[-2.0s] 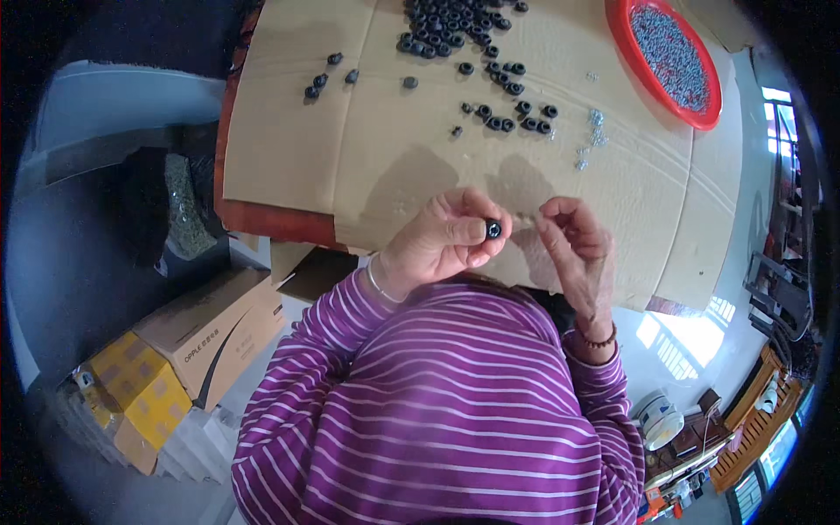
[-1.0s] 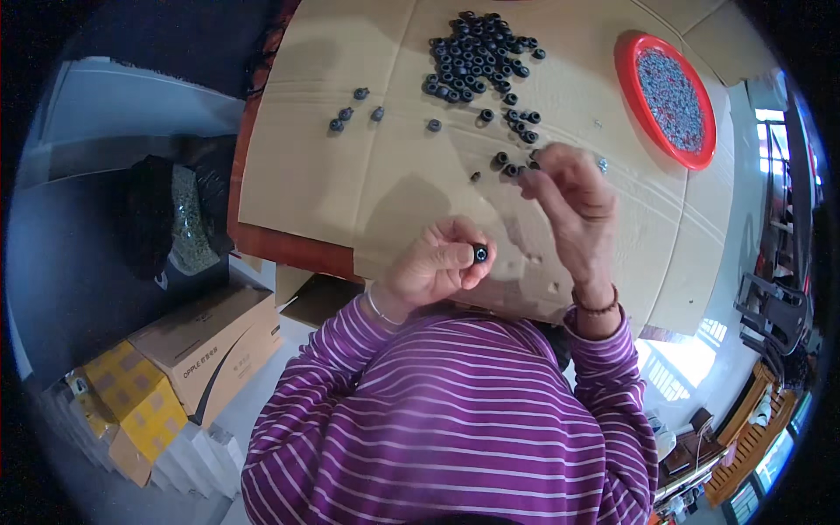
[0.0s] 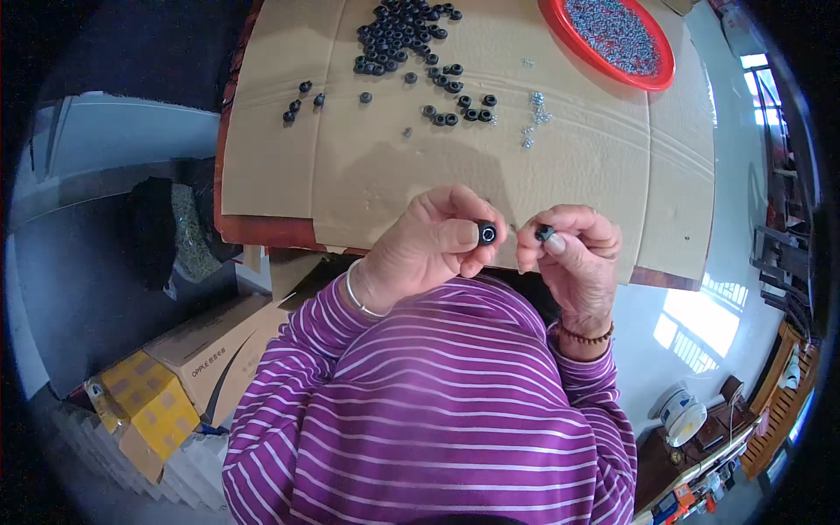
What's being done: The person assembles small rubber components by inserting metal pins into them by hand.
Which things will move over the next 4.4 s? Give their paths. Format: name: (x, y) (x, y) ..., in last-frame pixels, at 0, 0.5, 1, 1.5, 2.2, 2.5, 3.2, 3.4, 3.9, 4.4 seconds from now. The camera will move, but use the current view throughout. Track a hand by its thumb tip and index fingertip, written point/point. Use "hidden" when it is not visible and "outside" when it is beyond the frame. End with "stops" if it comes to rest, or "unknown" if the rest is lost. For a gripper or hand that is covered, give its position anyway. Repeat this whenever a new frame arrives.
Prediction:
black rubber cap: (486, 234) (496, 246) (495, 227) (501, 224) (491, 224) (489, 224) (487, 219) (482, 210) (481, 208) (475, 211)
small black plug: (543, 232) (540, 247) (535, 246) (529, 246) (520, 243) (516, 243) (513, 241) (511, 238) stops
left hand: (475, 222)/(480, 218) (489, 232)/(496, 226) (494, 230)/(507, 215) (499, 234)/(509, 223) (493, 232)/(507, 222) (488, 239)/(500, 223) (493, 248)/(490, 231) (492, 245)/(487, 225) (494, 240)/(492, 219) (490, 231)/(497, 218)
right hand: (554, 241)/(547, 218) (536, 259)/(544, 238) (523, 259)/(548, 236) (524, 255)/(544, 235) (514, 252)/(530, 235) (512, 253)/(528, 233) (509, 258)/(523, 236) (513, 255)/(527, 239) (513, 250)/(529, 234) (519, 244)/(532, 221)

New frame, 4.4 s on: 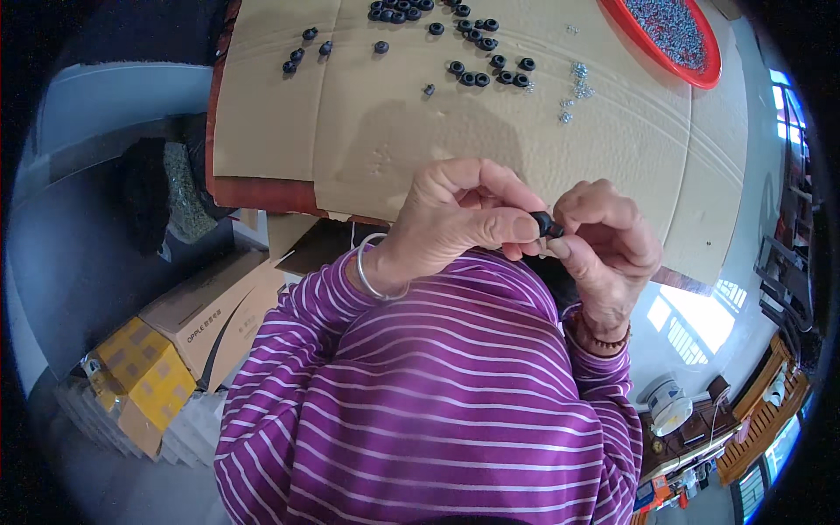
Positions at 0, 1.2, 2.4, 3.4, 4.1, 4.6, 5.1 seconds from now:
black rubber cap: (541, 224) (498, 375) hidden (321, 35) stops
small black plug: (555, 230) (496, 380) hidden hidden hidden hidden hidden
black rubber cap: (381, 47) (381, 47) (381, 47) (490, 131) (518, 158) (511, 149) (525, 153)
silver metal pin: hidden hidden hidden hidden hidden (585, 147) (582, 165)
left hand: (528, 223)/(535, 206) (470, 379)/(506, 312) (343, 60)/(333, 43) (478, 138)/(488, 125) (495, 165)/(515, 137) (485, 148)/(497, 129) (500, 153)/(511, 133)
right hand: (557, 240)/(575, 216) (502, 384)/(499, 363) (442, 117)/(437, 100) (573, 132)/(579, 117) (586, 144)/(585, 130) (595, 157)/(592, 139) (593, 176)/(593, 156)

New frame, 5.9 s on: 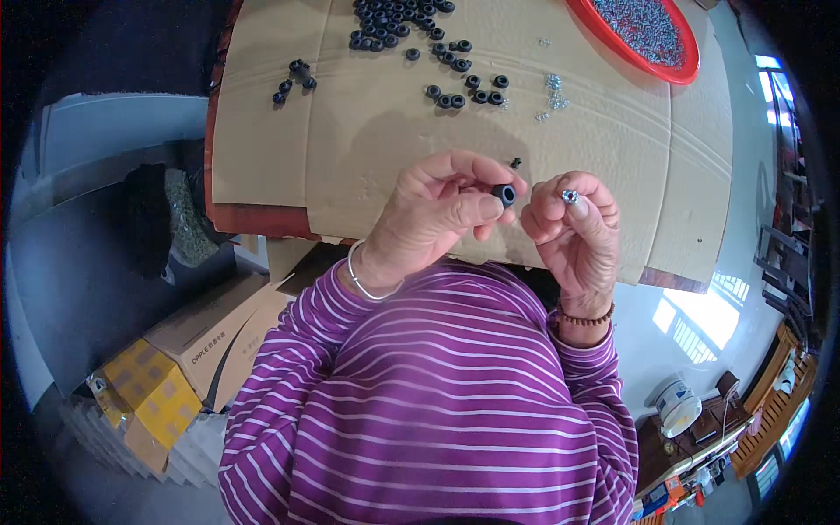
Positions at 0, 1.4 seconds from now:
silver metal pin: (568, 196) (523, 177)
left hand: (487, 198)/(501, 173) (508, 174)/(514, 172)
right hand: (579, 200)/(567, 187) (531, 194)/(533, 177)

